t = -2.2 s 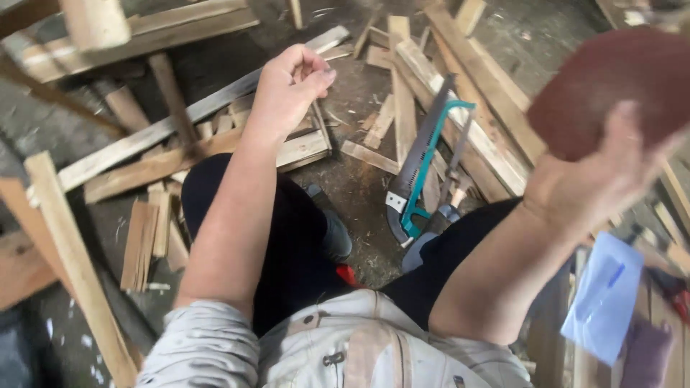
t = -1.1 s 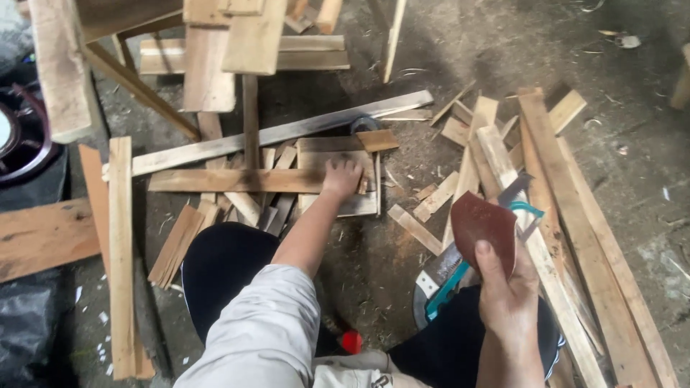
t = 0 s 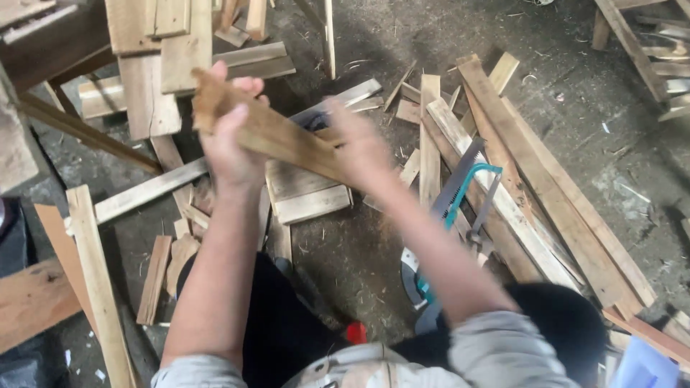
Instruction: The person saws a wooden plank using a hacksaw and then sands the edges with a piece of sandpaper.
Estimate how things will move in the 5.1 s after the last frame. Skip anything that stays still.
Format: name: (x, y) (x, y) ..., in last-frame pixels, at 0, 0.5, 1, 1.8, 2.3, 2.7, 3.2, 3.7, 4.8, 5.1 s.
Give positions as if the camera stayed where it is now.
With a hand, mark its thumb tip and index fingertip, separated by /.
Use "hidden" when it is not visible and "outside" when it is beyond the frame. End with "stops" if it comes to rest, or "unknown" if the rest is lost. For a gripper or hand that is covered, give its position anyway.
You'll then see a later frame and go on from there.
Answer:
reddish-brown sandpaper: hidden (367, 178) (364, 178) (357, 180) (381, 191) (322, 163) (353, 164) (377, 187) (325, 162) (381, 186)
long wooden plank with a broken end: (282, 138) (269, 142) (259, 142) (265, 143) (272, 142) (277, 142) (275, 133) (275, 153) (280, 147) (283, 143)
left hand: (246, 114)/(219, 65) (200, 109)/(200, 68) (199, 108)/(199, 72) (212, 105)/(200, 78) (222, 111)/(221, 71) (233, 116)/(245, 75) (237, 107)/(245, 72) (206, 99)/(192, 99) (208, 102)/(207, 79) (230, 102)/(224, 70)
right hand: (351, 142)/(331, 106) (371, 198)/(367, 171) (367, 184)/(355, 174) (362, 196)/(352, 174) (377, 200)/(374, 181) (332, 167)/(330, 147) (371, 190)/(360, 163) (390, 203)/(377, 193) (337, 181)/(321, 163) (380, 209)/(380, 183)

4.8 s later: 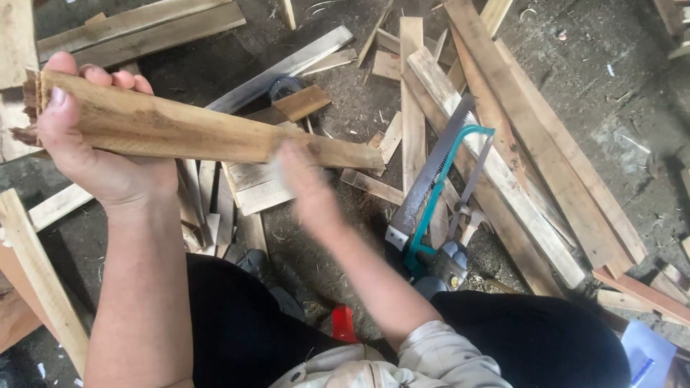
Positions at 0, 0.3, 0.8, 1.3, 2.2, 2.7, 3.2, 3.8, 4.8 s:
reddish-brown sandpaper: (284, 149) (360, 161) hidden hidden (379, 183) (328, 161) (337, 157) (331, 149) (378, 166)
long wooden plank with a broken end: (221, 137) (213, 135) (144, 165) (151, 163) (238, 151) (232, 142) (229, 152) (241, 150) (221, 162)
left hand: (63, 104)/(63, 62) (98, 101)/(79, 47) (118, 140)/(66, 57) (156, 174)/(123, 81) (167, 124)/(138, 86) (107, 123)/(117, 58) (99, 138)/(117, 69) (118, 157)/(146, 75) (106, 164)/(142, 97)
right hand: (301, 171)/(279, 152) (361, 188)/(359, 157) (357, 152)/(346, 138) (328, 172)/(311, 132) (381, 199)/(381, 177) (338, 179)/(332, 153) (348, 176)/(344, 149) (348, 173)/(335, 145) (382, 177)/(387, 159)

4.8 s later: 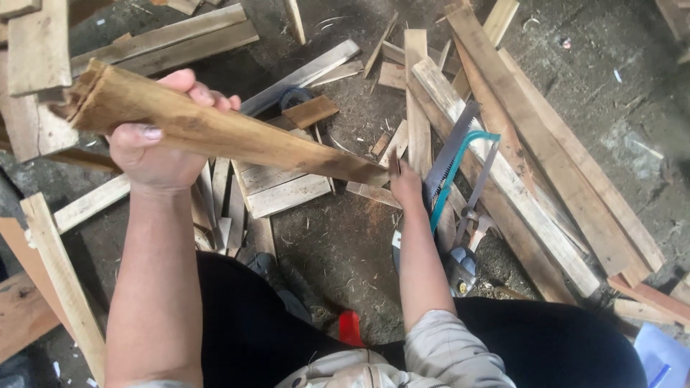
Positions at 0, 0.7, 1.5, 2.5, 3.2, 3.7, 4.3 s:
reddish-brown sandpaper: (394, 164) (358, 138) (392, 129) (314, 149) (299, 146) (335, 131) (308, 139)
long wooden plank with a broken end: (248, 138) (228, 149) (233, 149) (231, 128) (240, 125) (249, 122) (245, 128)
left hand: (151, 135)/(184, 76) (154, 167)/(201, 109) (197, 146)/(205, 85) (156, 93)/(140, 62) (188, 81)/(108, 92) (207, 77)/(106, 101) (214, 110)/(174, 59)
right hand: (397, 174)/(403, 157) (356, 166)/(352, 157) (376, 145)/(373, 147) (340, 174)/(323, 149) (310, 158)/(312, 139) (346, 143)/(335, 125) (320, 169)/(315, 135)

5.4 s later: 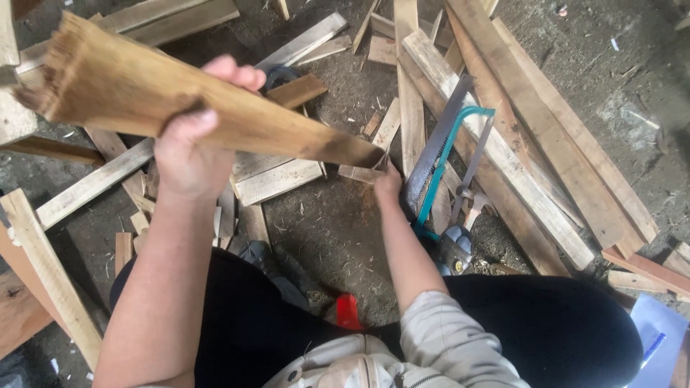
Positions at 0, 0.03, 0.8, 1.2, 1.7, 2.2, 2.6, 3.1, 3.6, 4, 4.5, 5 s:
reddish-brown sandpaper: (383, 162) (379, 159) (333, 144) (351, 158) (293, 130) (320, 122) (371, 157) (295, 136) (324, 142) (375, 174) (344, 152) (326, 135)
long wooden plank with a broken end: (237, 119) (244, 120) (211, 94) (206, 110) (211, 97) (216, 103) (213, 109) (214, 97) (215, 99) (220, 108) (218, 111) (233, 98)
left hand: (215, 111)/(227, 56) (221, 115)/(235, 58) (120, 70)/(118, 28) (147, 65)/(113, 32) (143, 70)/(167, 18) (165, 88)/(197, 31) (151, 88)/(180, 33) (150, 72)/(161, 22) (164, 73)/(166, 29) (165, 72)/(161, 43) (163, 66)/(146, 48) (219, 57)/(115, 69)
right hand: (378, 168)/(383, 153) (376, 164)/(384, 145) (350, 161)/(330, 131) (363, 172)/(350, 153) (315, 147)/(305, 119) (339, 151)/(322, 111) (372, 164)/(367, 149) (311, 151)/(303, 133) (334, 147)/(325, 132) (375, 193)/(375, 172) (351, 177)/(346, 157) (332, 156)/(332, 126)

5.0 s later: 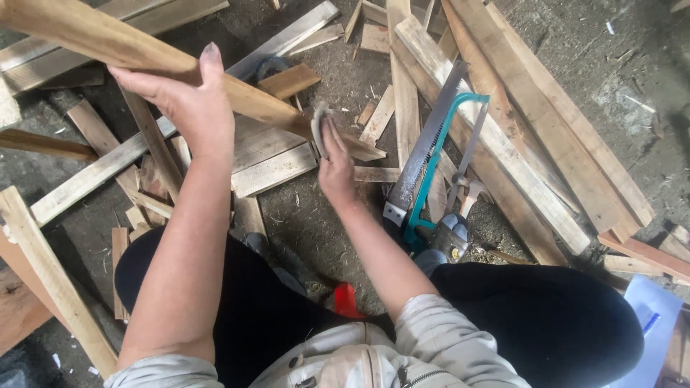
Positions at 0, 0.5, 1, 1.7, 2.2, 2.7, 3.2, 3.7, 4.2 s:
reddish-brown sandpaper: (320, 127) (324, 123) (358, 157) (370, 123) (330, 144) (397, 117) (346, 134) (278, 194) (408, 105)
long wooden plank with a broken end: (226, 92) (228, 95) (226, 96) (255, 67) (344, 31) (393, 83) (316, 101) (197, 97) (206, 92)
left hand: (211, 51)/(109, 64) (206, 55)/(107, 66) (212, 92)/(165, 31) (305, 111)/(291, 91) (329, 101)/(313, 52) (343, 197)/(344, 181) (312, 116)/(278, 52) (173, 81)/(170, 44) (204, 85)/(201, 39)
right hand: (327, 148)/(326, 118) (336, 151)/(328, 116) (361, 178)/(359, 156) (373, 142)/(371, 126) (308, 150)/(310, 134) (426, 85)/(420, 84) (378, 100)/(365, 104) (290, 199)/(285, 196) (414, 111)/(421, 97)

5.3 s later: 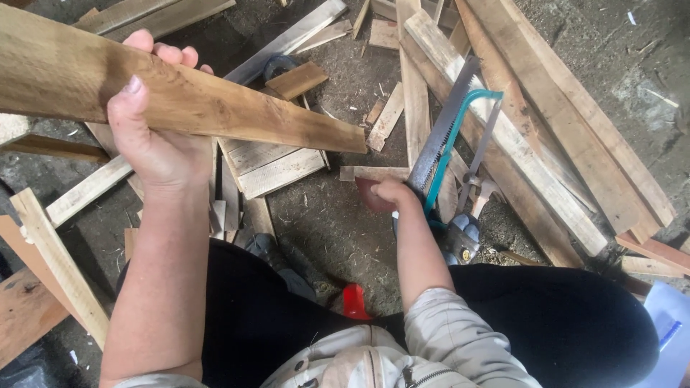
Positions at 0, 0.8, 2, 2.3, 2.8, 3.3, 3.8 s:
reddish-brown sandpaper: (372, 195) (399, 162) (300, 125) (370, 151) (318, 119) (379, 151) (319, 144)
short wooden offcut: (373, 174) (381, 163) (398, 167) stops
left hand: (134, 93)/(142, 36) (182, 98)/(179, 53) (118, 91)/(117, 27) (123, 104)/(126, 22) (137, 113)/(143, 21) (145, 119)/(160, 31) (103, 83)/(99, 24)
right hand: (378, 191)/(378, 192) (404, 155)/(403, 151) (315, 139)/(305, 118) (370, 172)/(369, 148) (328, 130)/(325, 103) (379, 168)/(382, 147) (330, 160)/(321, 138)

